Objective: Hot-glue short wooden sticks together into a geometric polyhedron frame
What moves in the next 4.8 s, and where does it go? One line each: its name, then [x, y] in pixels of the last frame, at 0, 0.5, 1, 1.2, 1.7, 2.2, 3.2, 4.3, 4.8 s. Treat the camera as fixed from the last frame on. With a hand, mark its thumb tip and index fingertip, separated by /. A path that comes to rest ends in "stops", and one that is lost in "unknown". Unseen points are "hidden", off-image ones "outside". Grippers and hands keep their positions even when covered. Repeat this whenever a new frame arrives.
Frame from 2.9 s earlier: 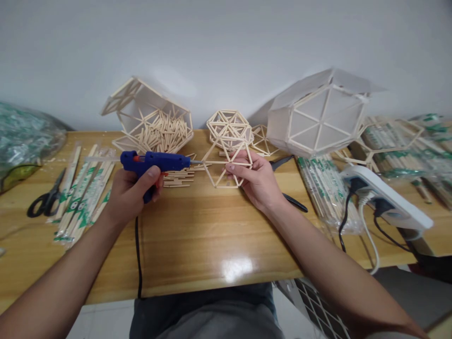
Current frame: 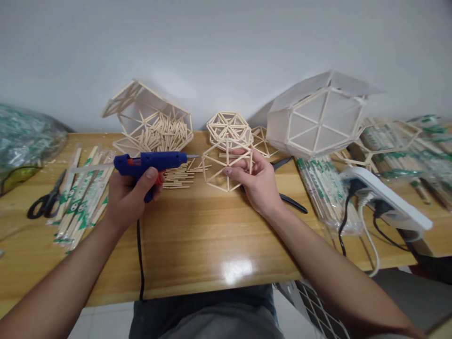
blue hot glue gun: [150, 165] [154, 164] [156, 164] [156, 165] [155, 165] [156, 165] [156, 165] [144, 157] [145, 160]
left hand: [157, 170]/[161, 180] [159, 172]/[162, 185] [161, 172]/[160, 188] [161, 172]/[159, 189] [159, 173]/[158, 189] [161, 173]/[158, 190] [161, 173]/[161, 188] [149, 164]/[158, 173] [150, 166]/[158, 175]
right hand: [222, 171]/[232, 154] [223, 170]/[231, 156] [223, 170]/[229, 159] [223, 171]/[230, 159] [223, 171]/[230, 161] [223, 169]/[233, 161] [224, 169]/[232, 162] [221, 172]/[229, 159] [220, 174]/[227, 162]

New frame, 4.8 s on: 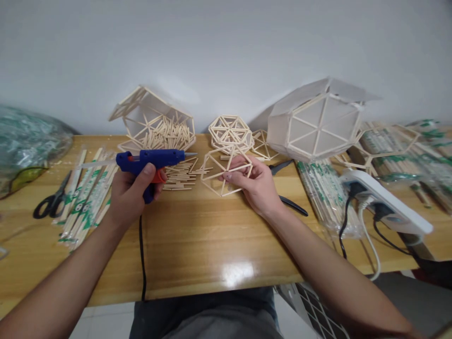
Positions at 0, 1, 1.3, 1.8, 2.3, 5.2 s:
left hand: [154, 168]/[161, 177] [159, 174]/[162, 185] stops

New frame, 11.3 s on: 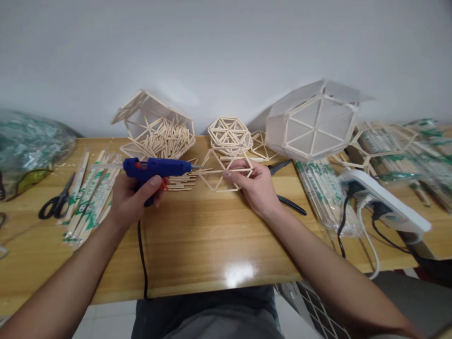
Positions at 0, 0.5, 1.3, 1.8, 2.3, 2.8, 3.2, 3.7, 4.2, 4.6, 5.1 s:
blue hot glue gun: [155, 169] [189, 195] [194, 202] stops
hexagonal wooden stick frame with spokes: [226, 170] [230, 165] [214, 182] [216, 179] [214, 182] [212, 183] [213, 185] [208, 180] [205, 175] [207, 178] [209, 180]
left hand: [162, 181]/[165, 189] [192, 203]/[186, 209] [198, 207]/[199, 201] [166, 180]/[165, 194] [176, 182]/[178, 188] [186, 190]/[188, 185] [191, 193]/[189, 194] [186, 186]/[185, 188] [182, 181]/[182, 183] [184, 183]/[184, 184] [185, 185]/[186, 186]
right hand: [220, 175]/[226, 170] [226, 168]/[232, 163] [212, 191]/[216, 181] [214, 187]/[221, 177] [213, 188]/[218, 180] [209, 192]/[214, 182] [207, 194]/[214, 186] [211, 188]/[213, 178] [213, 184]/[216, 175] [209, 188]/[213, 178] [209, 187]/[214, 181]

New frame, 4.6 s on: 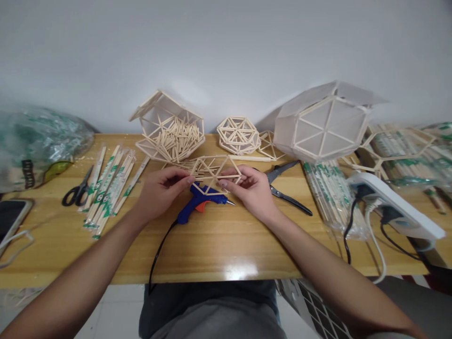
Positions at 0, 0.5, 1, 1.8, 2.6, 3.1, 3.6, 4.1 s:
hexagonal wooden stick frame with spokes: [215, 175] [217, 177] [217, 177] [218, 178] [220, 181] [223, 182] [224, 186] [223, 187]
left hand: [193, 179]/[193, 180] [194, 180]/[195, 182] [196, 181]/[195, 181] [196, 185]/[193, 179] [196, 188]/[195, 174] [198, 192]/[197, 179] [199, 197]/[192, 186] [200, 198]/[191, 187]
right hand: [218, 184]/[221, 175] [218, 183]/[222, 178] [218, 183]/[222, 178] [219, 182]/[223, 179] [218, 188]/[225, 182] [215, 193]/[235, 184] stops

